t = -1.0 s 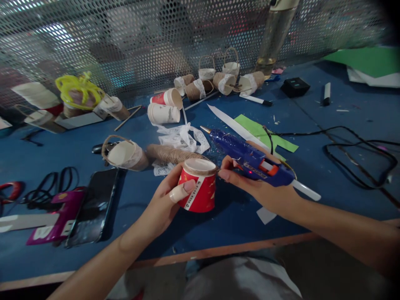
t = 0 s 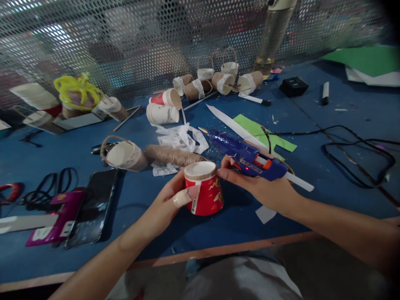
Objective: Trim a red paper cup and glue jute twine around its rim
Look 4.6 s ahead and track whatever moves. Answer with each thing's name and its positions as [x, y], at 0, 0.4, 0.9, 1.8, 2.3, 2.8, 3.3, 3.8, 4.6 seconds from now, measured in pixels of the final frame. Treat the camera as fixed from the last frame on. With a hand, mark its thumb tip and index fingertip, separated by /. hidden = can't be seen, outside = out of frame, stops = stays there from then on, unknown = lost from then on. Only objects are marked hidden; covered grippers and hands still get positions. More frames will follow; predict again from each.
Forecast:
red paper cup with gold print: [203, 189] [199, 190] [208, 215] [184, 184] [184, 182] [179, 181] stops
blue hot glue gun: [244, 155] [242, 161] [235, 161] [267, 168] [264, 179] [262, 190] [261, 190] [260, 191] [261, 196]
spool of jute twine: [173, 156] [173, 156] [168, 165] [204, 197] stops
left hand: [198, 185]/[206, 167] [197, 189]/[203, 167] [204, 235]/[216, 189] [173, 188]/[187, 161] [170, 176]/[189, 160] [172, 181]/[181, 156] [173, 184]/[174, 158] [172, 181]/[173, 159] [174, 179]/[182, 154]
right hand: [213, 174]/[227, 171] [218, 180]/[224, 169] [214, 172]/[222, 171] [228, 180]/[241, 170] [233, 185]/[250, 187] [237, 192]/[255, 193] [239, 190]/[256, 191] [241, 190]/[257, 192] [241, 194]/[258, 193]

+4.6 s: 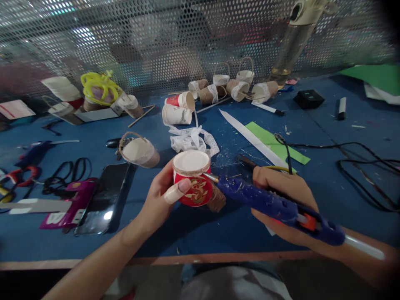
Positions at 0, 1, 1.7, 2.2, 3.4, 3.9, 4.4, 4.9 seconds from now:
red paper cup with gold print: [193, 179] [191, 182] [201, 181] [207, 182] [202, 188] [206, 192] [208, 196] [209, 196]
blue hot glue gun: [274, 206] [275, 196] [275, 178] [263, 180] [289, 185] [272, 169] [266, 169] [269, 172]
left hand: [188, 179]/[195, 155] [182, 171]/[196, 156] [197, 183]/[195, 163] [215, 193]/[201, 164] [206, 193]/[203, 162] [209, 196]/[208, 168] [207, 197]/[210, 171] [209, 200]/[216, 172]
right hand: [251, 201]/[271, 202] [250, 197]/[268, 202] [235, 196]/[247, 183] [227, 193]/[242, 186] [234, 197]/[250, 190] [231, 185]/[242, 191] [227, 187]/[238, 188] [224, 186]/[240, 188]

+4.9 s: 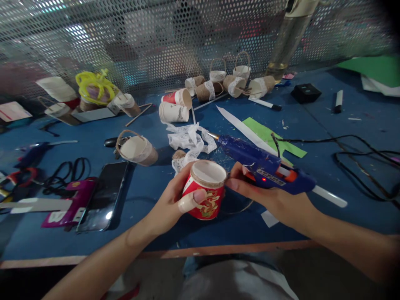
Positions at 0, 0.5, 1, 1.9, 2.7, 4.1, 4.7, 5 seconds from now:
red paper cup with gold print: [206, 191] [204, 189] [205, 191] [204, 190] [190, 179] [189, 174] stops
blue hot glue gun: [264, 165] [265, 166] [263, 166] [261, 166] [269, 174] [274, 195] [273, 194] [273, 198]
left hand: [205, 194]/[212, 168] [204, 194]/[209, 165] [202, 194]/[207, 170] [197, 187]/[208, 164] [180, 175]/[194, 152] [184, 179]/[188, 155] [180, 180]/[183, 154] [184, 181]/[183, 154]
right hand: [220, 180]/[236, 182] [226, 179]/[236, 176] [223, 186]/[238, 178] [222, 185]/[239, 177] [232, 182]/[245, 181] [244, 193]/[268, 195] [250, 187]/[265, 191] [249, 192]/[267, 196]

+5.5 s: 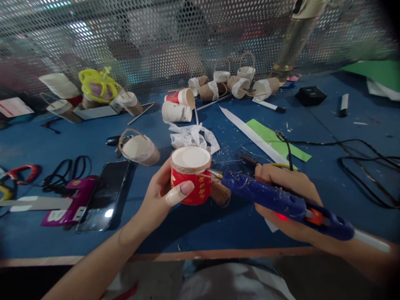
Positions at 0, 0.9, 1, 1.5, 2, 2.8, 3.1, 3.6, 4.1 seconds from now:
red paper cup with gold print: [191, 177] [192, 178] [191, 178] [190, 178] [190, 177] [201, 179] [204, 182] [206, 187] [207, 189]
blue hot glue gun: [279, 203] [282, 199] [282, 198] [281, 194] [281, 193] [278, 173] [285, 172] [292, 166] [278, 167]
left hand: [186, 182]/[191, 154] [178, 173]/[196, 157] [177, 173]/[195, 157] [178, 171]/[193, 154] [178, 173]/[195, 154] [204, 186]/[198, 160] [205, 189]/[200, 164] [204, 188]/[204, 169] [205, 188]/[207, 168]
right hand: [253, 196]/[274, 200] [251, 198]/[273, 201] [251, 198]/[273, 200] [251, 195]/[270, 200] [251, 193]/[271, 199] [231, 190]/[243, 182] [236, 182]/[249, 180] [239, 178]/[244, 181] [234, 181]/[246, 186]

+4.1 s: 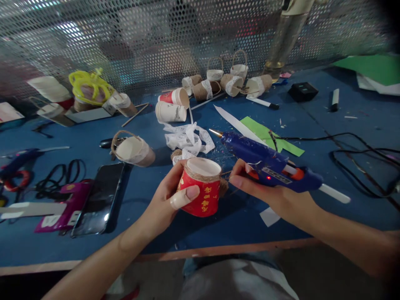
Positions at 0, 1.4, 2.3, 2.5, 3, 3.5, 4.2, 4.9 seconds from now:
red paper cup with gold print: [201, 187] [204, 192] [205, 195] [205, 195] [188, 193] [186, 186] [186, 183] [185, 179]
blue hot glue gun: [269, 163] [264, 167] [260, 167] [258, 165] [248, 164] [321, 161] [280, 187] [276, 191]
left hand: [198, 187]/[201, 167] [194, 194]/[203, 167] [195, 195]/[205, 167] [197, 201]/[210, 169] [179, 205]/[203, 166] [175, 196]/[197, 158] [173, 189]/[189, 151] [178, 182]/[188, 152]
right hand: [227, 179]/[239, 182] [225, 182]/[232, 181] [222, 180]/[233, 181] [222, 180]/[236, 180] [222, 180]/[238, 170] [270, 192]/[278, 183] [248, 187]/[270, 194] [249, 191]/[271, 196]

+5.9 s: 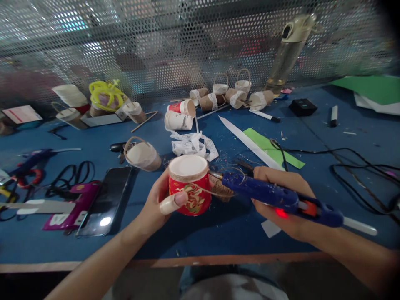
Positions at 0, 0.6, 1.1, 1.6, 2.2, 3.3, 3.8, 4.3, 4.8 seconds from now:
red paper cup with gold print: [189, 186] [190, 185] [191, 184] [191, 184] [199, 183] [205, 191] [207, 195] [209, 198] [210, 201]
blue hot glue gun: [275, 197] [273, 193] [276, 195] [274, 192] [310, 175] [277, 165] [268, 164] [261, 165] [259, 168]
left hand: [186, 194]/[192, 158] [184, 189]/[195, 160] [185, 186]/[193, 158] [182, 184]/[193, 156] [199, 186]/[200, 165] [207, 193]/[203, 165] [208, 194]/[204, 170] [207, 197]/[206, 171] [206, 201]/[207, 171]
right hand: [251, 200]/[270, 204] [251, 198]/[266, 203] [249, 200]/[266, 204] [250, 197]/[262, 203] [259, 177]/[271, 181] [237, 177]/[244, 186] [236, 177]/[243, 187] [233, 178]/[239, 182] [228, 180]/[238, 184]

